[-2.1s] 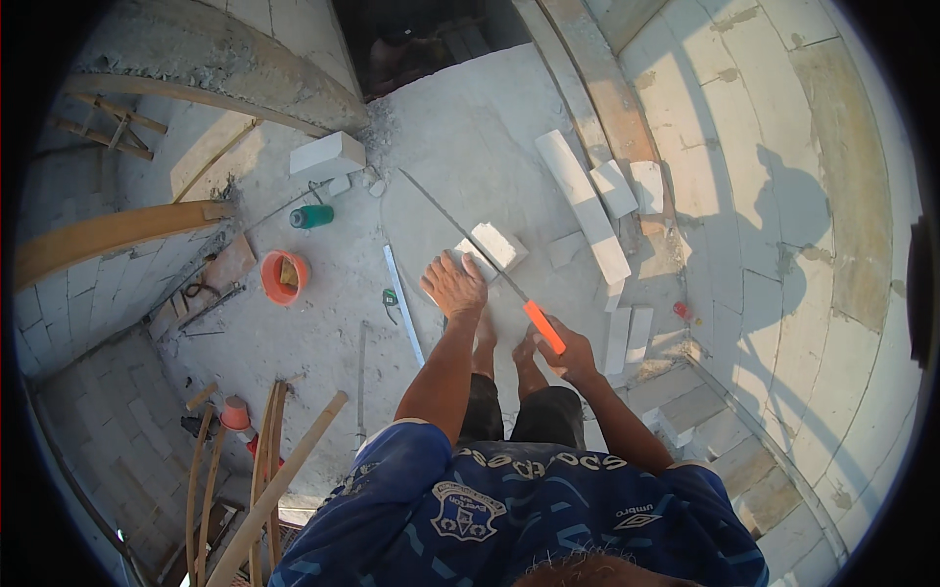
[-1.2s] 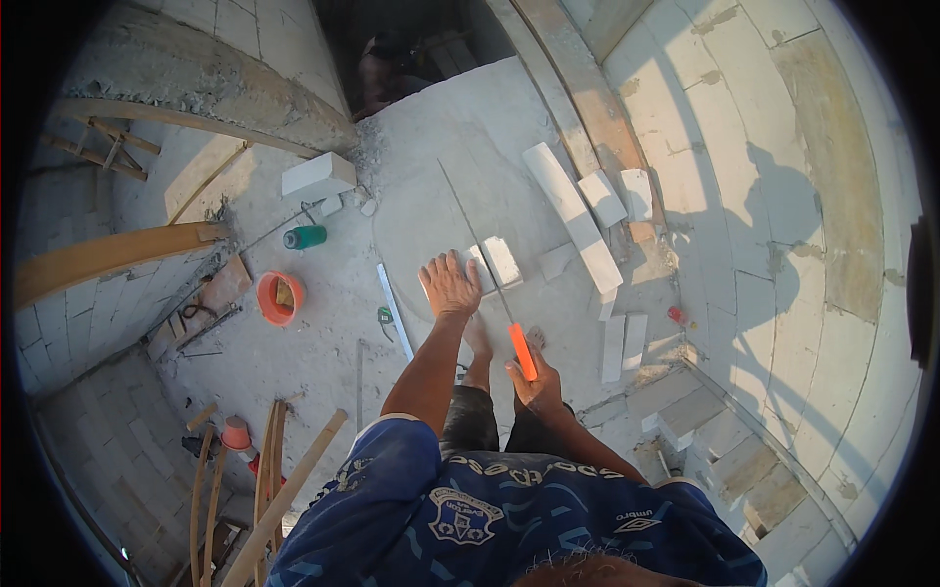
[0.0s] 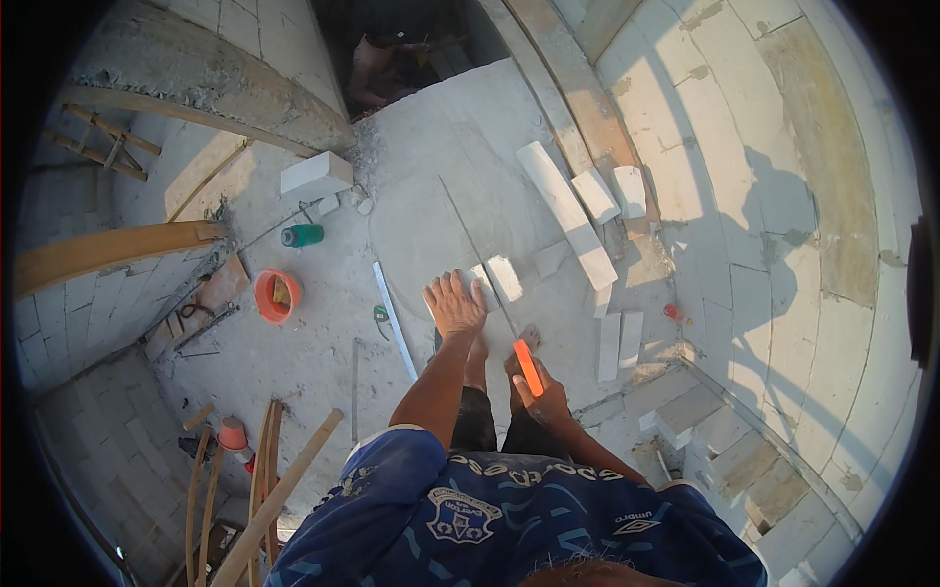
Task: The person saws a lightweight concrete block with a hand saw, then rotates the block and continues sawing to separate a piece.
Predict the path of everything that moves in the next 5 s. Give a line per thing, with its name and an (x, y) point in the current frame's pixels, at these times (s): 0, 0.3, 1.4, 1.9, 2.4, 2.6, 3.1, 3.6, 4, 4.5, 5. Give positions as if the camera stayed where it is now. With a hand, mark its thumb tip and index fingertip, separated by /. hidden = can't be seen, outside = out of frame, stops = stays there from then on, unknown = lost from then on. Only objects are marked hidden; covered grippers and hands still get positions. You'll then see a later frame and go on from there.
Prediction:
hand saw with orange handle: (493, 289) (493, 286) (489, 297) (511, 301) (510, 302) (509, 301) (514, 306) (510, 302) (506, 295) (511, 299) (508, 303)
left hand: (475, 280)/(454, 268) (473, 273)/(451, 261) (464, 276)/(441, 266) (489, 281)/(470, 267) (493, 302)/(468, 268) (486, 323)/(466, 268) (483, 317)/(466, 264) stops

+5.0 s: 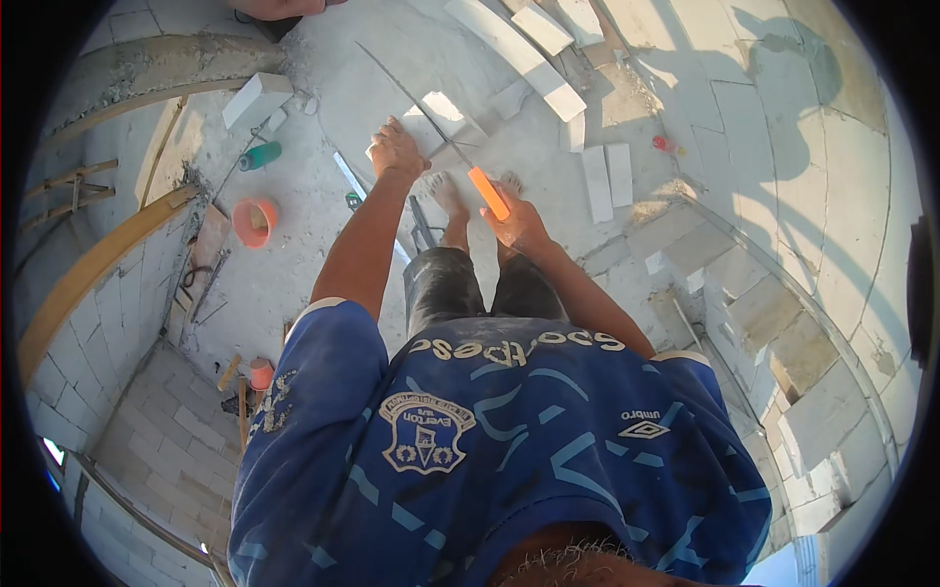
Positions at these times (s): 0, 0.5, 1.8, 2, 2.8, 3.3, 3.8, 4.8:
left hand: (427, 162)/(389, 114) (418, 160)/(381, 114) (428, 165)/(388, 118) (428, 165)/(388, 119) (424, 163)/(384, 118) (420, 162)/(380, 117) (402, 167)/(363, 121) (396, 148)/(363, 126)
right hand: (485, 207)/(489, 177) (475, 211)/(482, 184) (483, 208)/(489, 177) (484, 208)/(488, 176) (481, 211)/(489, 178) (479, 214)/(488, 182) (455, 222)/(471, 200) (469, 217)/(479, 199)

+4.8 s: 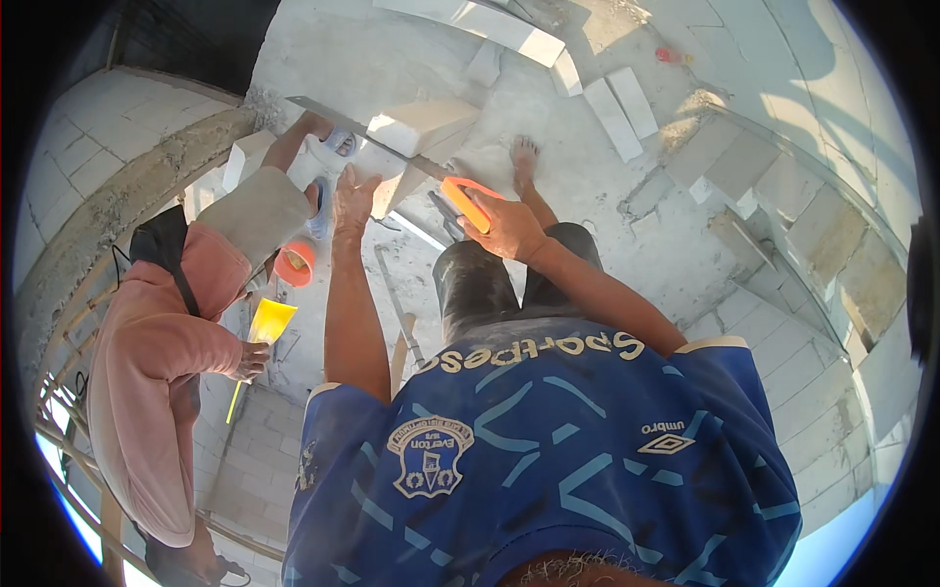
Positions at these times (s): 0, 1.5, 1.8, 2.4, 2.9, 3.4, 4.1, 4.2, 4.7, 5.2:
hand saw with orange handle: (407, 160) (377, 124) (351, 122) (346, 118) (385, 135) (382, 133) (347, 115) (390, 137) (387, 140) (402, 144)
white lightweight concrete block: (404, 151) (377, 128) (369, 122) (363, 116) stops
left hand: (383, 172)/(348, 161) (335, 107)/(330, 116) (323, 101)/(320, 104) (312, 98)/(308, 104) (314, 94)/(306, 102) (310, 93)/(307, 103) (304, 97)/(302, 108) (306, 97)/(302, 108) stops
right hand: (462, 222)/(470, 199) (420, 158)/(420, 137) (390, 151)/(397, 137) (385, 141)/(391, 129) (422, 159)/(421, 141) (415, 154)/(417, 140) (394, 139)/(399, 130) (430, 166)/(429, 148) (419, 161)/(417, 142) (437, 170)/(432, 146)

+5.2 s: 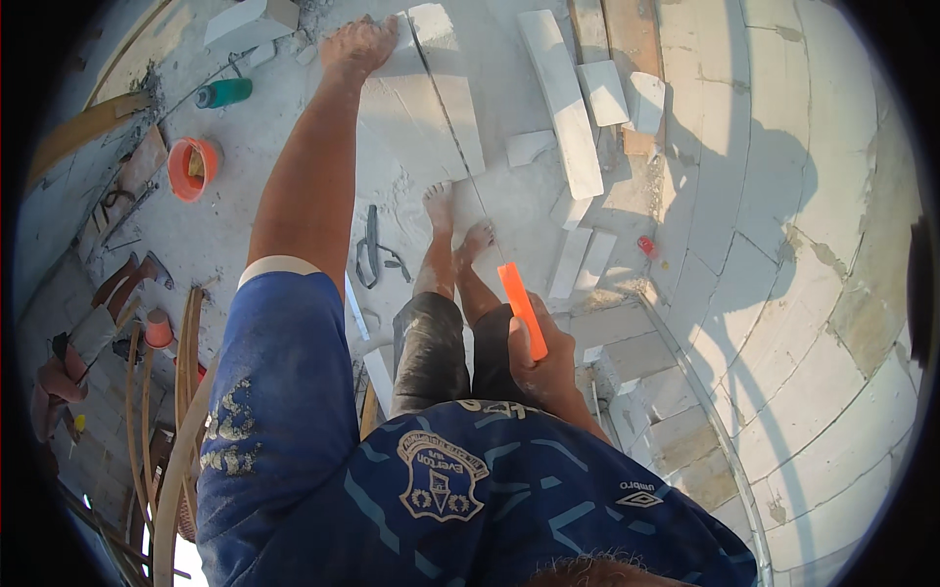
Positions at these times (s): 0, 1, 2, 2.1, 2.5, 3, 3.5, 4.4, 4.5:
hand saw with orange handle: (482, 203) (474, 182) (446, 112) (423, 79) (426, 87) (422, 82) (426, 86) (426, 82) (448, 132)
left hand: (388, 19)/(366, 19) (388, 26)/(368, 31) (384, 33)/(365, 40) (384, 30)/(364, 33) (386, 33)/(367, 35) (392, 30)/(370, 34) (384, 23)/(364, 32) (377, 25)/(352, 26) (381, 22)/(356, 25)
right hand: (503, 274)/(512, 237) (496, 240)/(500, 212) (479, 197)/(479, 182) (457, 161)/(460, 154) (467, 169)/(468, 155) (462, 162)/(468, 158) (457, 161)/(464, 152) (455, 152)/(460, 148) (479, 209)/(482, 195)

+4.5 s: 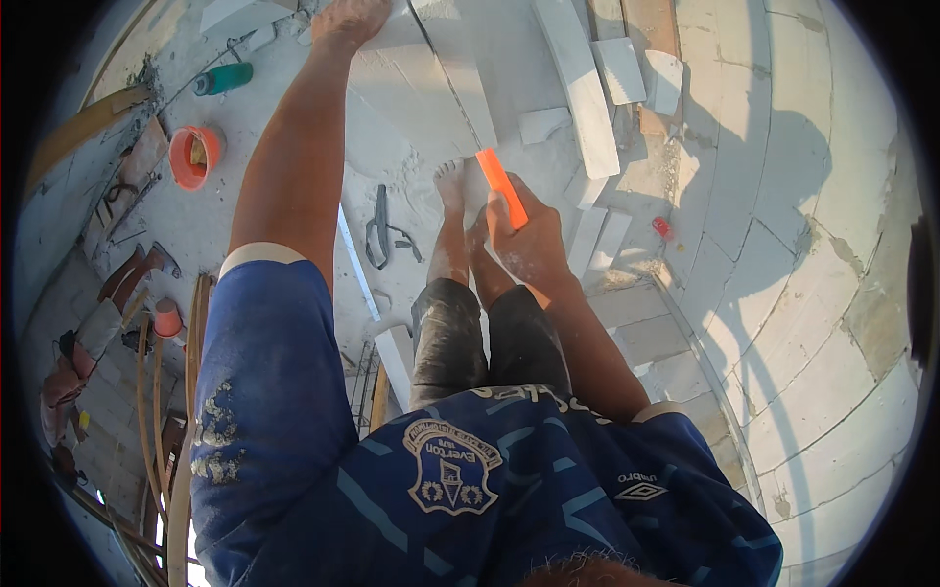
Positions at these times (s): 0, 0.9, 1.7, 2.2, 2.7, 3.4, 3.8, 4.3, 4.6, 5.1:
hand saw with orange handle: (461, 110) (456, 98) (432, 60) (439, 71) (451, 98) (456, 108) (477, 150) (454, 99) (480, 157) (482, 161)
left hand: outside/(359, 2) (385, 1)/(360, 4) (382, 9)/(359, 19) (381, 2)/(363, 12) (378, 1)/(361, 11) (384, 9)/(356, 20) outside/(351, 6) (375, 4)/(346, 11) (370, 13)/(340, 11) (369, 11)/(338, 14)
right hand: (495, 191)/(499, 175) (492, 173)/(492, 164) (472, 136)/(474, 135) (471, 144)/(474, 138) (487, 173)/(488, 158) (493, 192)/(496, 176) (507, 212)/(508, 192) (490, 176)/(490, 163) (506, 215)/(504, 191) (511, 219)/(510, 195)

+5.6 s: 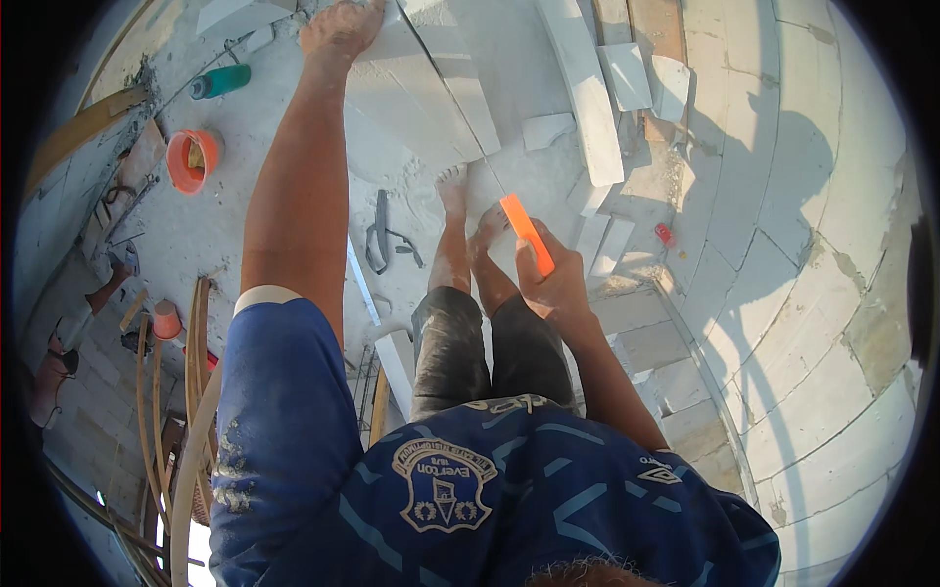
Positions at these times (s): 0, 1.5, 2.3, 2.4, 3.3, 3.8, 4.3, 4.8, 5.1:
hand saw with orange handle: (479, 147) (435, 79) (443, 85) (448, 90) (487, 164) (471, 146) (441, 78) (476, 139) (457, 115)
left hand: (377, 1)/(341, 11) outside/(339, 4) outside (377, 2)/outside outside outside outside (433, 3)/outside outside
right hand: (509, 212)/(507, 195) (465, 140)/(470, 137) (466, 150)/(470, 142) (466, 152)/(473, 142) (518, 244)/(521, 220) (501, 210)/(505, 191) (473, 124)/(475, 130) (512, 204)/(511, 186) (489, 179)/(492, 165)

